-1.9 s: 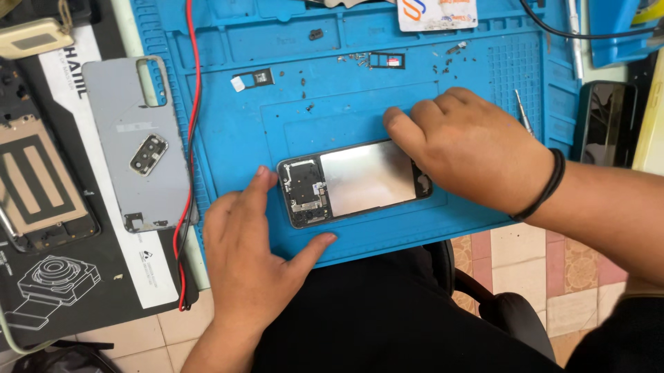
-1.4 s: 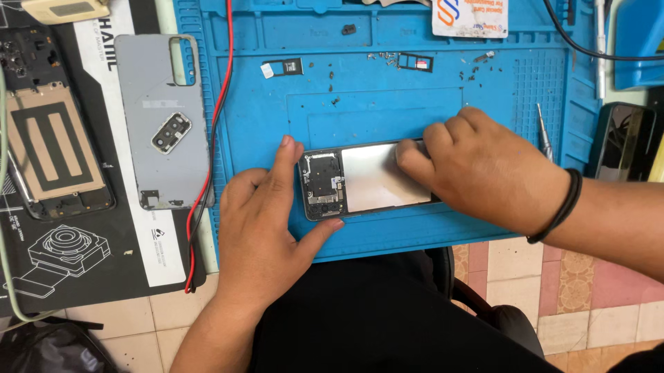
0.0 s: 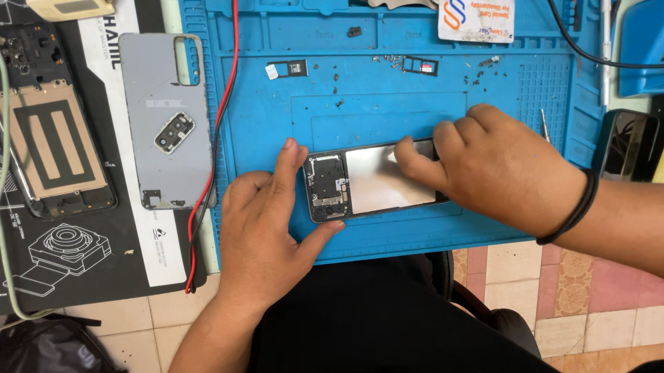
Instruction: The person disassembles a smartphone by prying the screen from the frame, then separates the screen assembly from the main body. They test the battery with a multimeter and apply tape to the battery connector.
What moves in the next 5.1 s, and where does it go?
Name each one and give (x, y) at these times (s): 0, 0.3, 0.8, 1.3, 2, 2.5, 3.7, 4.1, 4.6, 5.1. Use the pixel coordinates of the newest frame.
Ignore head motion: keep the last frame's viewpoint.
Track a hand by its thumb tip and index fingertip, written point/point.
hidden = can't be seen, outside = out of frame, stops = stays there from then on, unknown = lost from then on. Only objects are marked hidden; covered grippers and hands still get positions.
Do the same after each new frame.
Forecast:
smartphone body with black screen: (378, 179) (378, 177) (373, 174) (371, 166) (369, 156) (371, 153) (383, 144) (389, 141) (397, 134) (404, 131)
light blue phone frame: (378, 179) (378, 177) (373, 174) (371, 166) (369, 156) (371, 153) (383, 144) (389, 141) (397, 134) (404, 131)
left hand: (337, 225)/(288, 142) (337, 221)/(287, 138) (334, 218)/(284, 134) (329, 210)/(283, 125) (328, 200)/(281, 114) (327, 199)/(283, 110) (342, 190)/(302, 107) (349, 186)/(310, 102) (356, 180)/(316, 93) (362, 179)/(320, 75)
right hand: (447, 152)/(412, 141) (441, 149)/(410, 138) (438, 145)/(409, 135) (444, 135)/(422, 111) (459, 133)/(462, 129) (456, 129)/(453, 122) (459, 114)/(468, 105) (473, 110)/(477, 96) (469, 113)/(480, 91) (481, 102)/(489, 89)

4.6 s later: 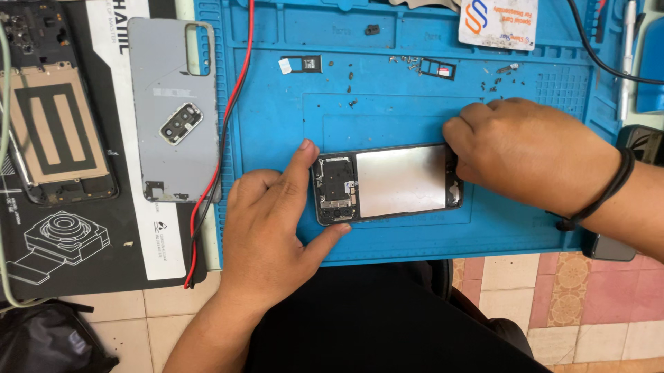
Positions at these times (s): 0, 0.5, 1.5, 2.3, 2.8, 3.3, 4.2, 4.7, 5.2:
smartphone body with black screen: (388, 183) (394, 182) (405, 175) (400, 174) (401, 175) (402, 169) (406, 184) stops
light blue phone frame: (388, 183) (394, 182) (405, 175) (400, 174) (401, 175) (402, 169) (406, 184) stops
silver precision screwdriver: hidden hidden hidden hidden hidden hidden (625, 171) (607, 171) (565, 167)
left hand: (344, 228)/(306, 145) (349, 229)/(310, 132) (360, 221)/(327, 125) (354, 221)/(320, 132) (356, 219)/(323, 133) (356, 216)/(321, 124) (476, 210)/(480, 154) (483, 206)/(489, 153) (478, 205)/(483, 151)
right hand: (463, 162)/(474, 143) (474, 154)/(483, 143) (490, 149)/(495, 138) (497, 149)/(499, 139) (486, 148)/(495, 146) (489, 137)/(495, 135) (641, 191)/(648, 169) (610, 177)/(616, 165) (569, 187)/(575, 170)

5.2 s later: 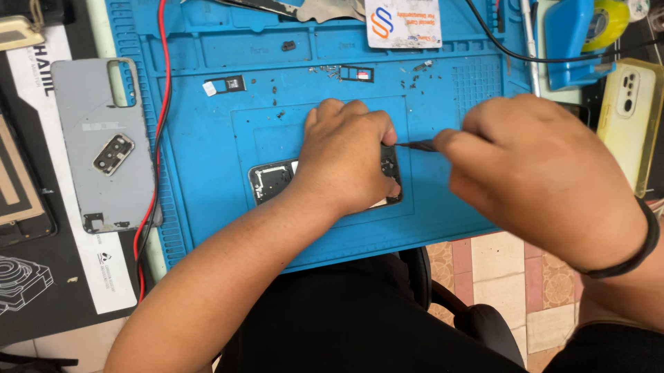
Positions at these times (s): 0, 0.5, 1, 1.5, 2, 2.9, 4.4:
smartphone body with black screen: (326, 182) (325, 184) (325, 182) (346, 199) (346, 199) (340, 201) (280, 185)
light blue phone frame: (326, 182) (325, 184) (325, 182) (346, 199) (346, 199) (340, 201) (302, 176)
silver precision screwdriver: (431, 146) (451, 151) (470, 155) (494, 157) (509, 158) (490, 159) (490, 159)
left hand: (394, 194)/(389, 144) (393, 196)/(386, 147) (385, 156)/(396, 125) (411, 113)/(434, 82) (402, 108)/(423, 64) (311, 262)/(301, 197) (325, 214)/(272, 156)
right hand: (451, 164)/(449, 148) (441, 169)/(414, 162) (486, 172)/(497, 156) (502, 169)/(519, 157) (516, 168)/(530, 167) (398, 228)/(379, 157) (358, 269)/(352, 250)

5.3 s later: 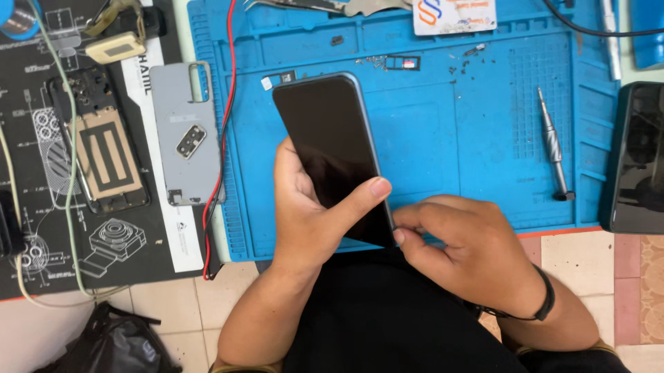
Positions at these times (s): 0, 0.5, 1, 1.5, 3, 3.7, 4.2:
smartphone body with black screen: (334, 157) (348, 172) (365, 149) (381, 158) (397, 204) (395, 220) (403, 227)
light blue phone frame: (371, 150) (393, 170) (413, 153) (399, 117) (429, 180) (421, 196) (426, 200)
left hand: (380, 182)/(331, 128) (351, 171)/(346, 141) (374, 144)/(358, 134) (395, 159)/(362, 145) (401, 240)/(384, 178) (390, 244)/(382, 195) (395, 249)/(388, 204)
right hand: (396, 235)/(396, 222) (400, 229)/(400, 202) (403, 190)/(413, 157) (419, 184)/(448, 133) (467, 239)/(448, 209) (464, 261)/(442, 220) (470, 252)/(440, 200)

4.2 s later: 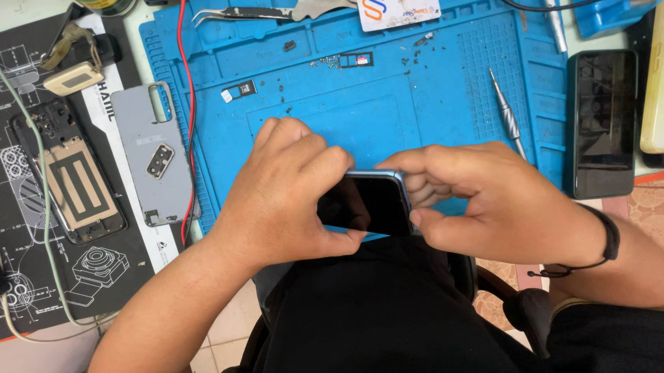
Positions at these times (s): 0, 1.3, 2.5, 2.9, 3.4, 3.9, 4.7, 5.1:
smartphone body with black screen: (355, 203) (308, 155) (333, 151) (342, 147) (357, 147) (375, 156) (380, 171) (374, 191)
light blue phone frame: (373, 174) (315, 148) (378, 148) (390, 149) (399, 156) (410, 171) (406, 126) (378, 154)
left hand: (353, 226)/(336, 181) (363, 188)/(317, 151) (386, 198)/(303, 133) (383, 196)/(319, 126) (381, 204)/(325, 119) (385, 217)/(337, 120) (368, 220)/(341, 127) (355, 228)/(352, 147)
right hand: (419, 218)/(384, 172) (398, 216)/(387, 192) (391, 212)/(392, 185) (383, 204)/(391, 180) (390, 195)/(397, 160) (404, 181)/(413, 158) (445, 168)/(454, 146) (451, 201)/(441, 171)

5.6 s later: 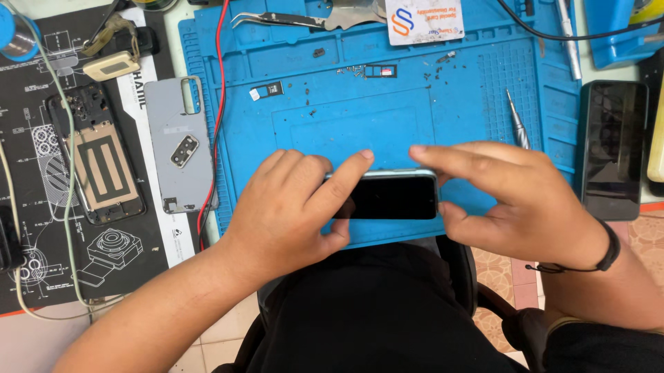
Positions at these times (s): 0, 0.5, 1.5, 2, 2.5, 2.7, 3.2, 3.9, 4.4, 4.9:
smartphone body with black screen: (368, 197) (367, 196) (376, 147) (418, 178) (411, 163) (407, 162) (408, 160) (445, 168) (436, 178) (438, 180)
light blue phone frame: (379, 174) (372, 187) (369, 121) (418, 174) (406, 163) (403, 162) (404, 160) (423, 165) (402, 168) (389, 173)
left hand: (336, 209)/(367, 154) (333, 191)/(353, 167) (354, 192)/(338, 121) (405, 254)/(408, 183) (381, 252)/(392, 196) (384, 244)/(385, 199) (390, 238)/(384, 198) (414, 243)/(397, 195) (397, 245)/(377, 167) (376, 238)/(373, 167)
right hand: (446, 206)/(419, 159) (441, 203)/(424, 185) (422, 197)/(431, 142) (408, 215)/(414, 128) (394, 215)/(419, 122) (389, 217)/(428, 118) (389, 217)/(427, 118) (435, 200)/(414, 139) (441, 206)/(395, 153) (451, 207)/(419, 156)

